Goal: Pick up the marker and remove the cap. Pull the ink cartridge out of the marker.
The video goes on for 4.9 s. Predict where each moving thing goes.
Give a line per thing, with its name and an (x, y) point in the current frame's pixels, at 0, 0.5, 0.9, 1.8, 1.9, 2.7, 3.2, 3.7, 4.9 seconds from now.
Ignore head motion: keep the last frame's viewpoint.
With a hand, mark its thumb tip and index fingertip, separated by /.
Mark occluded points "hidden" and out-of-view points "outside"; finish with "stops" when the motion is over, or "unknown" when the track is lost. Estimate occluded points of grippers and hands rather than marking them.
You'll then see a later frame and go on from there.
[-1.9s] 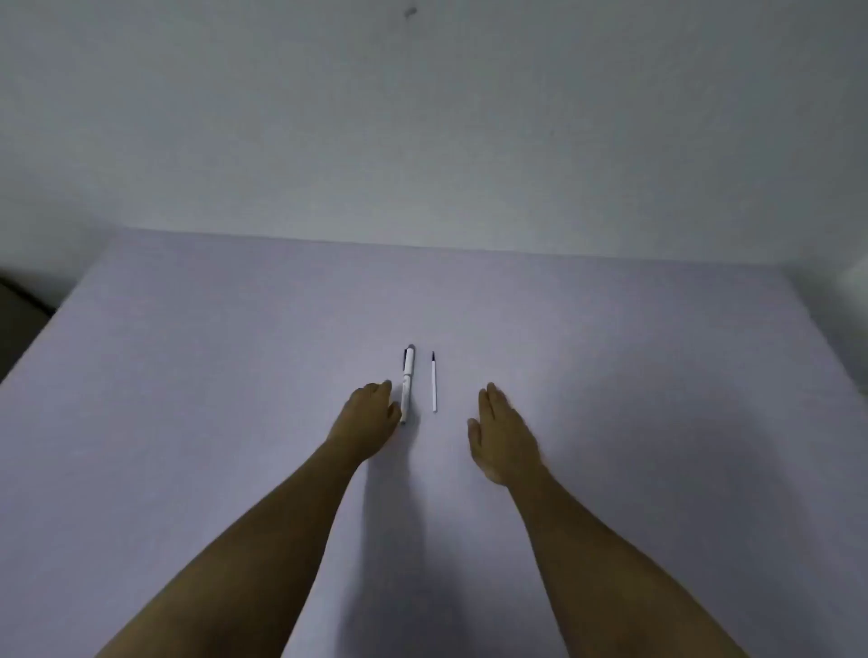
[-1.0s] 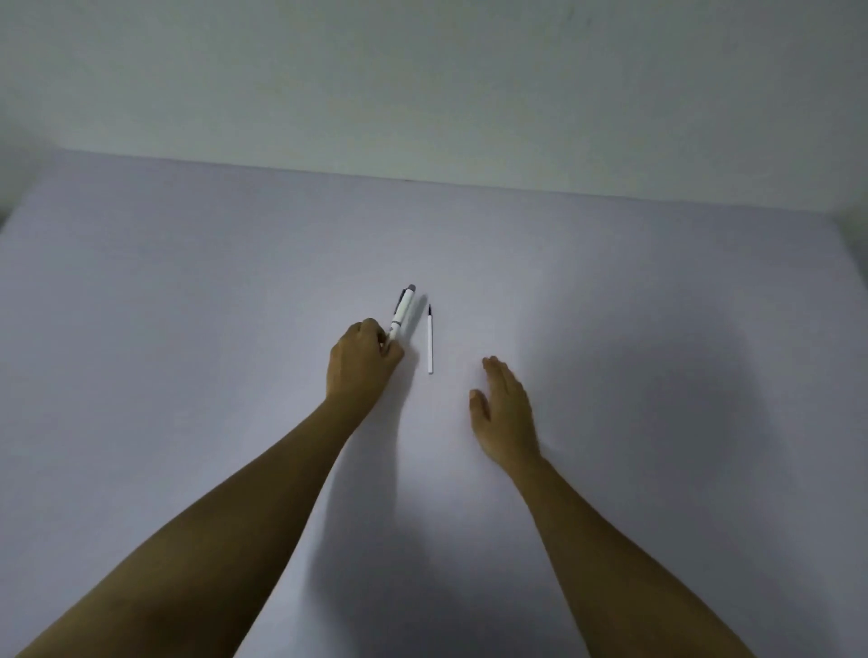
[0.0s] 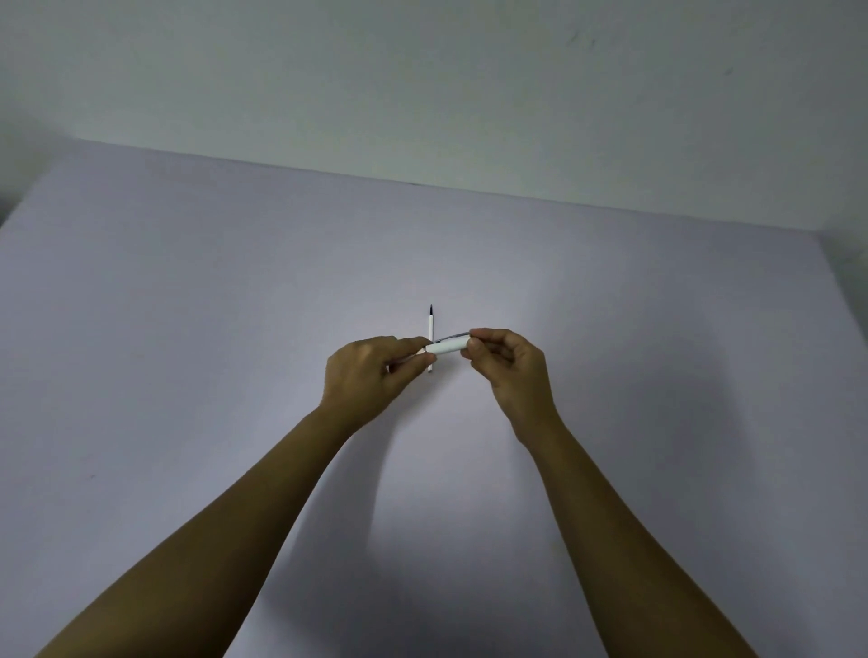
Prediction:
white pen barrel: (411, 355) (389, 368) (395, 366) (409, 359) (417, 359) (422, 369) (429, 371) (434, 378) (440, 370)
white pen cap with clip: (450, 345) (480, 370) (477, 383) stops
metal pen tip section: hidden (420, 351) (428, 341) (458, 351) (467, 360) (460, 381) (469, 387) (489, 394) (487, 388)
left hand: (427, 352)/(430, 342) (396, 371)/(394, 352) (401, 367)/(401, 364) (415, 365)/(414, 358) (421, 366)/(423, 357) (419, 377)/(410, 373) (428, 380)/(421, 376) (432, 384)/(426, 389) (435, 378)/(434, 385)
right hand: (472, 342)/(471, 333) (499, 358)/(495, 351) (490, 365)/(490, 364) (480, 322)/(473, 323) (465, 333)/(464, 342) (458, 357)/(457, 383) (460, 357)/(461, 374) (461, 381)/(465, 357) (474, 352)/(479, 365)

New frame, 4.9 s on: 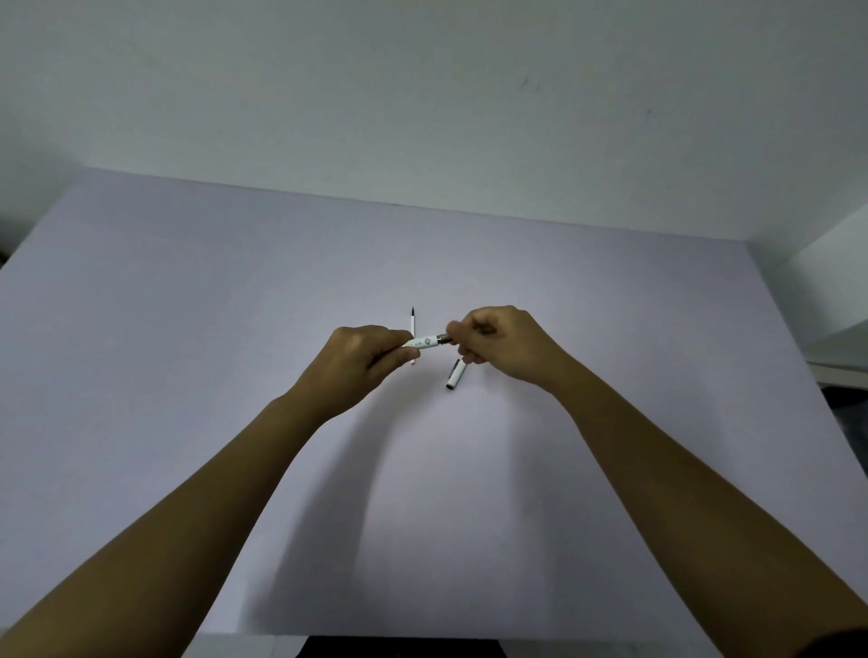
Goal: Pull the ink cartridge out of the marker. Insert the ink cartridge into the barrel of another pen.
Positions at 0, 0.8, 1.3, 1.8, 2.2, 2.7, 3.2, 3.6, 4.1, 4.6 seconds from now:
white pen barrel: (416, 343) (411, 337) (408, 331) (403, 339) (396, 351) (399, 349) (419, 318) (390, 325) (376, 324) (369, 318)
metal pen tip section: (448, 338) (441, 329) (462, 292) (498, 304) (470, 385) (462, 376) stops
clear ink cartridge with dark ink: hidden hidden (440, 312) (434, 320) (425, 334) (429, 331) (444, 301) (453, 301) (429, 340) hidden
left hand: (412, 348)/(412, 356) (407, 342)/(403, 358) (403, 339)/(407, 343) (399, 344)/(404, 351) (392, 358)/(394, 366) (396, 353)/(399, 360) (417, 323)/(416, 330) (387, 328)/(384, 340) (374, 327)/(372, 339) (367, 322)/(366, 331)
right hand: (443, 326)/(448, 339) (443, 320)/(444, 312) (460, 300)/(464, 282) (499, 301)/(498, 293) (468, 381)/(475, 382) (480, 366)/(483, 374) (451, 298)/(444, 292) (459, 283)/(453, 287) (424, 318)/(435, 320) (409, 321)/(417, 316)

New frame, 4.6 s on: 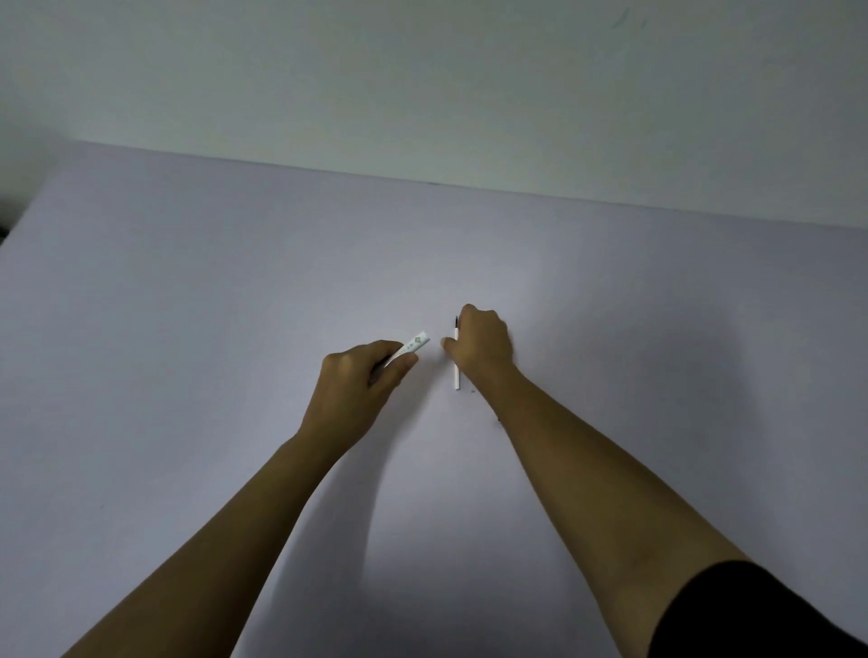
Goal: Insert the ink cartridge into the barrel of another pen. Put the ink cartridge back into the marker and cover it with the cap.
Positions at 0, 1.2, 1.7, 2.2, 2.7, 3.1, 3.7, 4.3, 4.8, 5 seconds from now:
white pen barrel: (410, 347) (460, 346) (467, 345) (447, 348) (441, 361) (445, 366) (459, 380) (454, 381) (442, 376) (443, 377)
metal pen tip section: (523, 417) (523, 417) (523, 417) (523, 417) (523, 416) (541, 433) (561, 350) (543, 351) (523, 370) (516, 371)
white ink cartridge with black tip: (456, 354) (527, 300) (520, 327) (493, 321) (485, 334) (488, 340) (512, 365) (506, 367) (492, 375) (489, 375)
left hand: (407, 354)/(405, 362) (452, 356)/(454, 350) (452, 360)/(450, 362) (432, 366)/(434, 368) (427, 379)/(429, 381) (430, 384)/(431, 385) (442, 393)/(443, 390) (437, 390)/(439, 387) (420, 383)/(429, 386) (420, 382)/(427, 384)
right hand: (453, 335)/(463, 328) (530, 276)/(538, 265) (529, 298)/(518, 304) (550, 381)/(550, 382) (524, 406)/(534, 404) (537, 408)/(543, 399) (567, 338)/(573, 332) (546, 341)/(553, 335) (525, 371)/(528, 363) (521, 371)/(523, 366)

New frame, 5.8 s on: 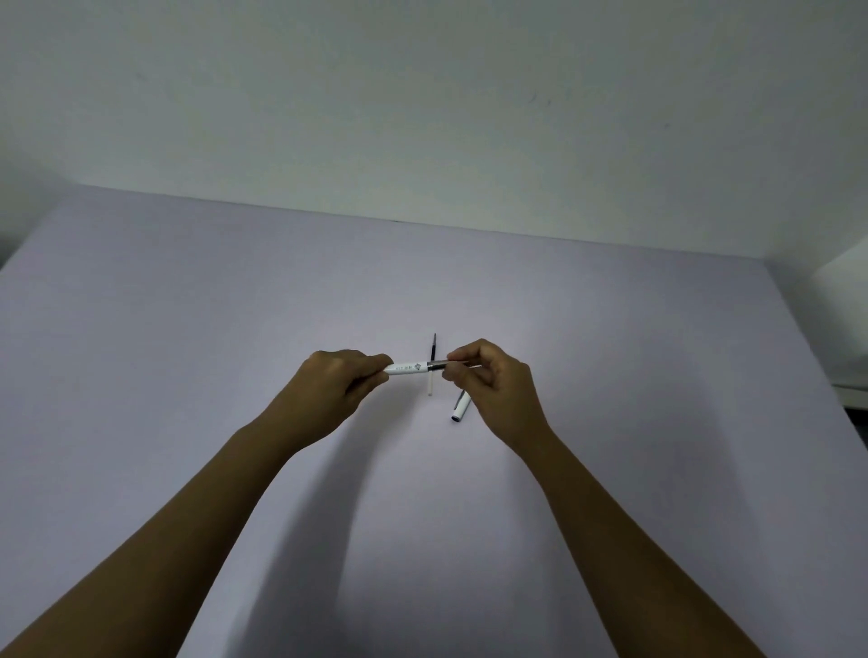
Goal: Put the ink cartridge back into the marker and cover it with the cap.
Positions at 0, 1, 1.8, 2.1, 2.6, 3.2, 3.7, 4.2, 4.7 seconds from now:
metal pen tip section: (442, 365) (445, 360) (452, 362) (448, 368) (448, 372) (454, 366) (450, 367) (449, 360) (437, 344)
right hand: (449, 362)/(450, 368) (445, 363)/(444, 354) (446, 362)/(454, 361) (451, 362)/(452, 365) (452, 360)/(457, 376) (453, 362)/(451, 363) (454, 353)/(459, 374) (450, 344)/(451, 371) (462, 385)/(475, 381)

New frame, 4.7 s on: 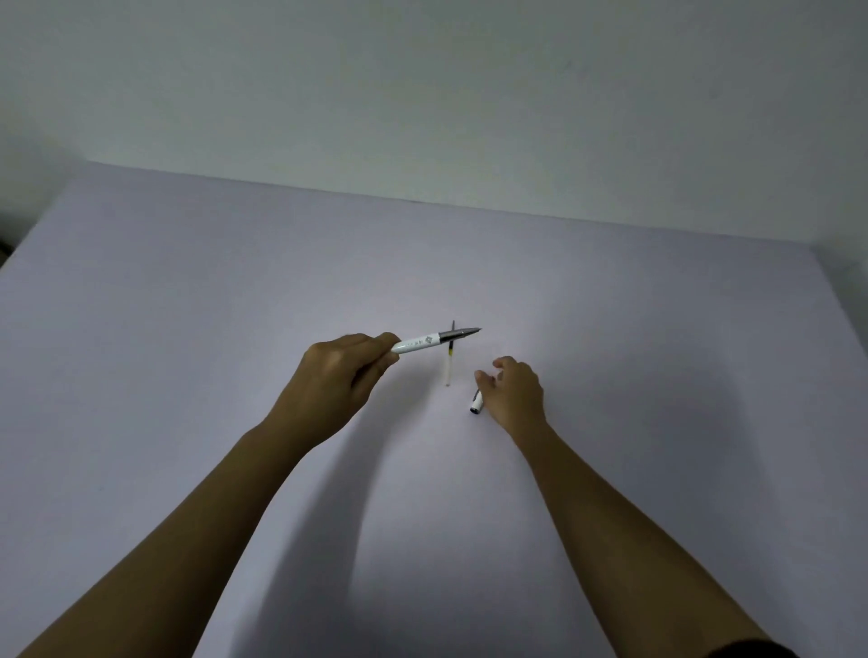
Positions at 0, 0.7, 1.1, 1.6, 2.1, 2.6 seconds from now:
white pen cap with clip: (479, 399) (488, 308) (473, 310) (449, 323) (422, 327) (425, 324)
metal pen tip section: (458, 334) (442, 331) (438, 323) hidden hidden hidden
left hand: (391, 355)/(396, 352) (383, 357)/(385, 355) (381, 352)/(382, 352) (395, 361)/(392, 363) (411, 371)/(401, 397) (418, 368)/(413, 378)
right hand: (482, 374)/(495, 370) (508, 296)/(513, 299) (494, 293)/(498, 296) (465, 300)/(472, 304) (479, 377)/(488, 358) (468, 394)/(489, 362)

